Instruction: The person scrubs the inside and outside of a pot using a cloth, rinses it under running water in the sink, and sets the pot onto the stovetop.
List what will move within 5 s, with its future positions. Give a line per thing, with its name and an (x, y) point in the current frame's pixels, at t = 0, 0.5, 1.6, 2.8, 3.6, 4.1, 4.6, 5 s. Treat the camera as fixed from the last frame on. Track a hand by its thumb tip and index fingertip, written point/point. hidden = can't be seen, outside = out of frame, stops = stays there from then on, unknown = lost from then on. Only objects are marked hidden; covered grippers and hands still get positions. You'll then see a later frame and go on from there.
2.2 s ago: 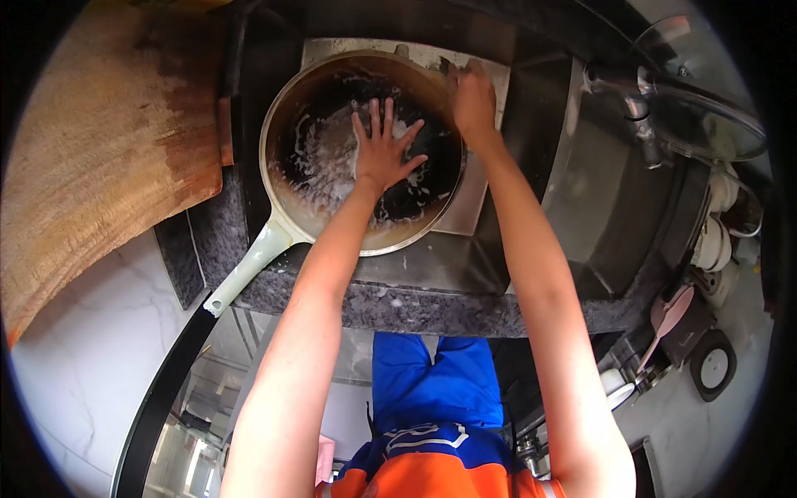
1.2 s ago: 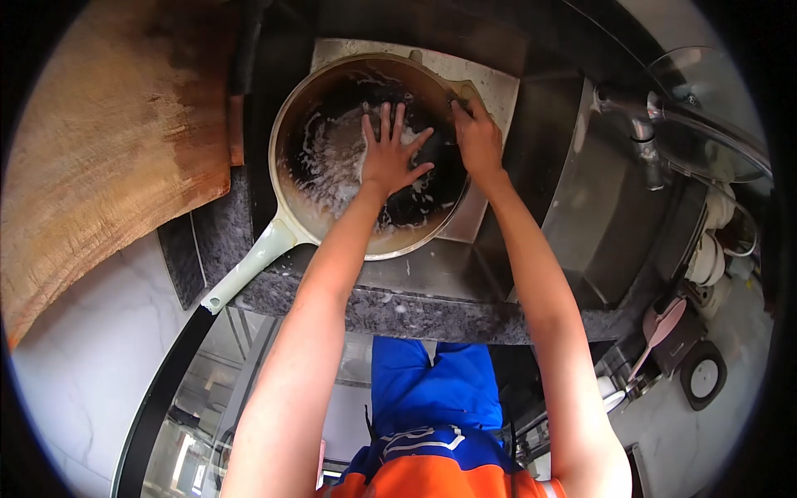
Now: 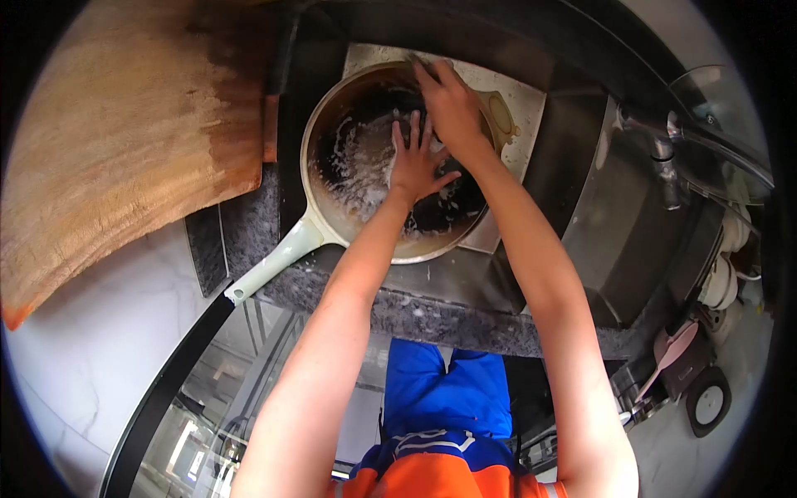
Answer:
cream pot with long pale green handle: (397, 162) (397, 161) (397, 162) (400, 162) (397, 161) (400, 160) (400, 158) (413, 170)
small dark scouring pad: (422, 63) (386, 52) (445, 81) (508, 123) (505, 164) (488, 216) (606, 48) hidden
left hand: (458, 174)/(453, 140) (453, 173)/(452, 139) (462, 172)/(459, 135) (458, 173)/(459, 135) (459, 172)/(460, 135) (458, 172)/(461, 136) (432, 180)/(441, 148) (337, 257)/(322, 224)
right hand: (433, 96)/(418, 66) (402, 81)/(388, 57) (453, 109)/(447, 84) (510, 134)/(507, 127) (502, 171)/(507, 166) (486, 219)/(490, 221) (606, 65)/(593, 58) (495, 128)/(492, 132)

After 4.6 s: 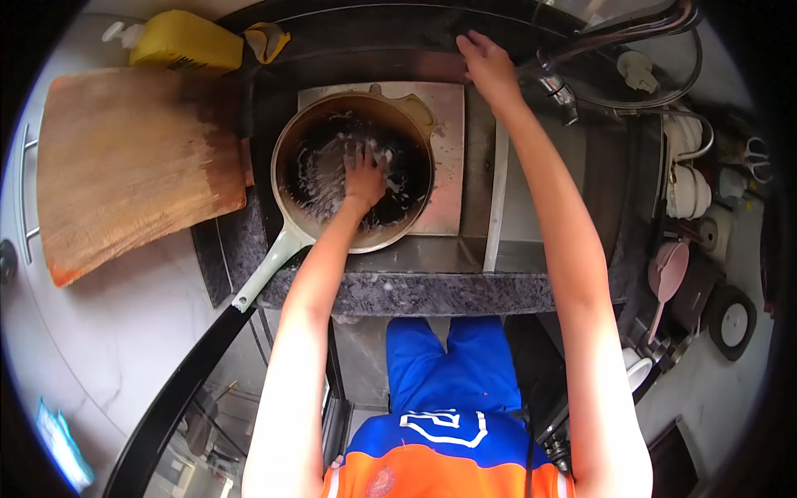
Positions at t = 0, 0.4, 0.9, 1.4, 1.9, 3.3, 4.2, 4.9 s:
cream pot with long pale green handle: (352, 172) (352, 172) (365, 177) (390, 195) (389, 193) (383, 181) (377, 182) (372, 181)
white dishcloth: hidden hidden hidden hidden hidden hidden (359, 93) (420, 193)
left hand: (382, 183)/(384, 156) (307, 249)/(291, 224) (286, 275)/(277, 254) (283, 302)/(279, 296) (264, 312)/(260, 310) (283, 263)/(277, 256) (288, 269)/(287, 264) (281, 279)/(276, 258)
right hand: (460, 41)/(457, 40) (414, 125)/(418, 130) (435, 139)/(441, 133) (527, 198)/(526, 194) (506, 163)/(504, 155) (442, 83)/(430, 80) (357, 97)/(363, 82) (433, 166)/(409, 158)

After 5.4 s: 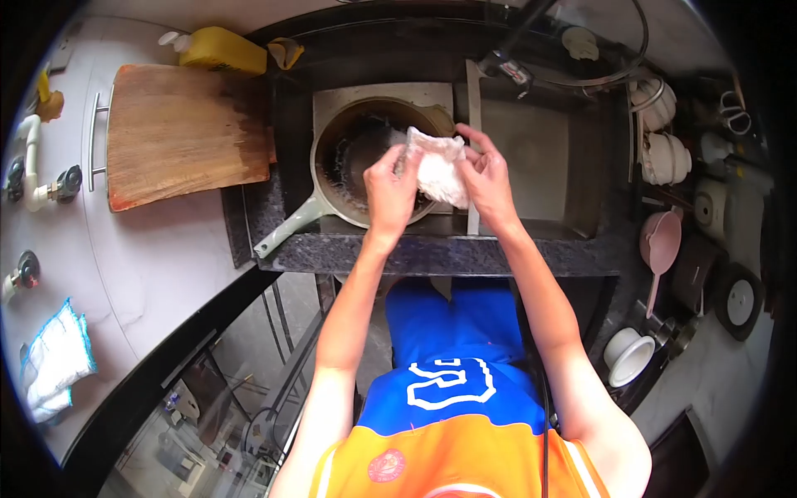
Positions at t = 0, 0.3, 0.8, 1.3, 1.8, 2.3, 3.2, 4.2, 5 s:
white dishcloth: (438, 167) (461, 176) (463, 179) (386, 191) (314, 196) (296, 222) (329, 161) (354, 175) (390, 193)
left hand: (422, 150)/(417, 151) (439, 153)/(446, 162) (452, 152)/(446, 139) (355, 157)/(371, 163) (271, 165)/(289, 165) (263, 171)/(302, 152) (296, 98)/(310, 149) (348, 162)/(361, 156) (389, 168)/(386, 170)
right hand: (450, 161)/(455, 131) (463, 158)/(453, 151) (485, 148)/(468, 139) (412, 156)/(367, 159) (321, 184)/(311, 176) (288, 206)/(306, 190) (339, 184)/(351, 173) (358, 177)/(365, 171) (379, 198)/(374, 191)

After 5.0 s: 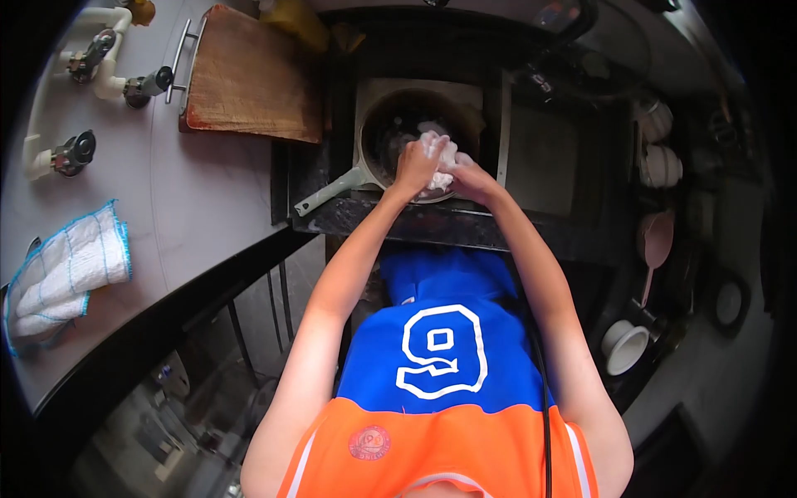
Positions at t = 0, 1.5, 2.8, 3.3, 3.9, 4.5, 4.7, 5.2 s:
white dishcloth: (441, 162) (436, 182) (448, 110) (380, 142) (446, 182) (471, 116) (474, 142) (437, 168)
left hand: (445, 140)/(438, 144) (370, 186)/(359, 179) (372, 187)/(361, 167) (373, 186)/(361, 169) (374, 184)/(362, 174) (371, 186)/(361, 175) (371, 187)/(360, 176) (367, 190)/(365, 168)
right hand: (434, 163)/(426, 160) (441, 192)/(434, 177) (445, 107)/(453, 106) (377, 145)/(376, 135) (447, 184)/(448, 183) (470, 128)/(465, 111) (469, 158)/(471, 141) (442, 175)/(430, 167)

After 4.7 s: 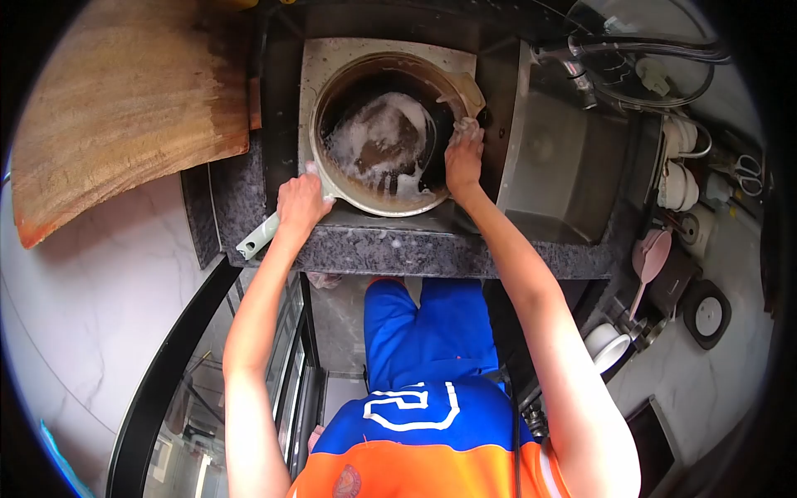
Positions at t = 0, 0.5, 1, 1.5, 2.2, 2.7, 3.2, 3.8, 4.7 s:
cream pot with long pale green handle: (391, 133) (388, 135) (381, 135) (367, 142) (380, 126) (363, 125) (416, 154) (461, 154) (472, 153)
white dishcloth: (466, 129) (413, 161) (321, 157) (300, 192) (417, 174) (419, 117) (447, 75) (529, 242) (557, 212)
left hand: (328, 200)/(312, 185) (324, 209)/(318, 173) (331, 201)/(327, 178) (283, 162)/(314, 187) (305, 219)/(294, 210) (273, 276)/(258, 257) (284, 286)/(286, 280) (378, 303)/(362, 297) (357, 256)/(350, 236)
right hand: (457, 151)/(461, 128) (420, 171)/(404, 159) (324, 159)/(320, 138) (309, 210)/(289, 190) (419, 153)/(412, 142) (433, 61)/(396, 105) (423, 42)/(420, 59) (515, 211)/(494, 184) (551, 199)/(544, 187)

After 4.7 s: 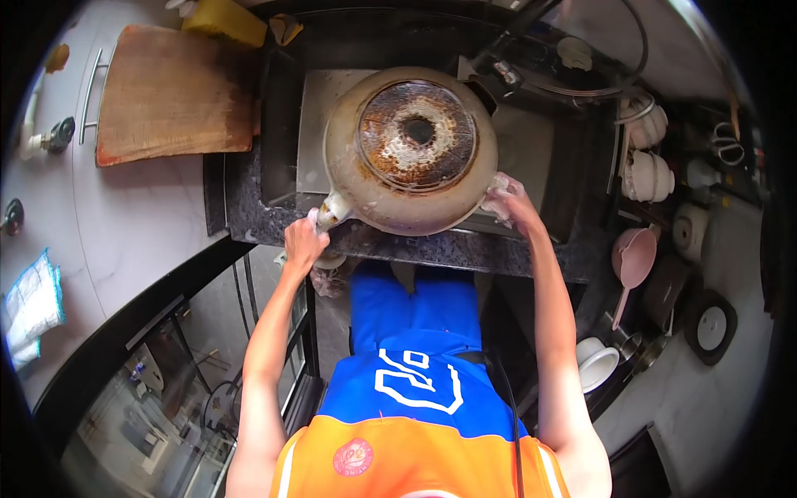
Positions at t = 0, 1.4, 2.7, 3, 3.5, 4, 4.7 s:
cream pot with long pale green handle: (411, 149) (423, 168) (422, 170) (424, 178) (426, 176) (432, 179) (436, 181)
white dishcloth: (498, 199) (363, 137) (428, 83) (369, 124) (470, 107) (489, 119) (494, 131)
left hand: (321, 231)/(317, 216) (317, 215)/(319, 206) (314, 213)/(313, 205) (313, 213)/(314, 200) (323, 215)/(317, 192) (343, 225)/(346, 192) (435, 164)/(422, 133)
right hand: (490, 187)/(485, 178) (355, 147)/(355, 135) (417, 85)/(429, 88) (366, 137)/(367, 124) (464, 113)/(464, 103) (483, 124)/(482, 114) (480, 131)/(485, 127)

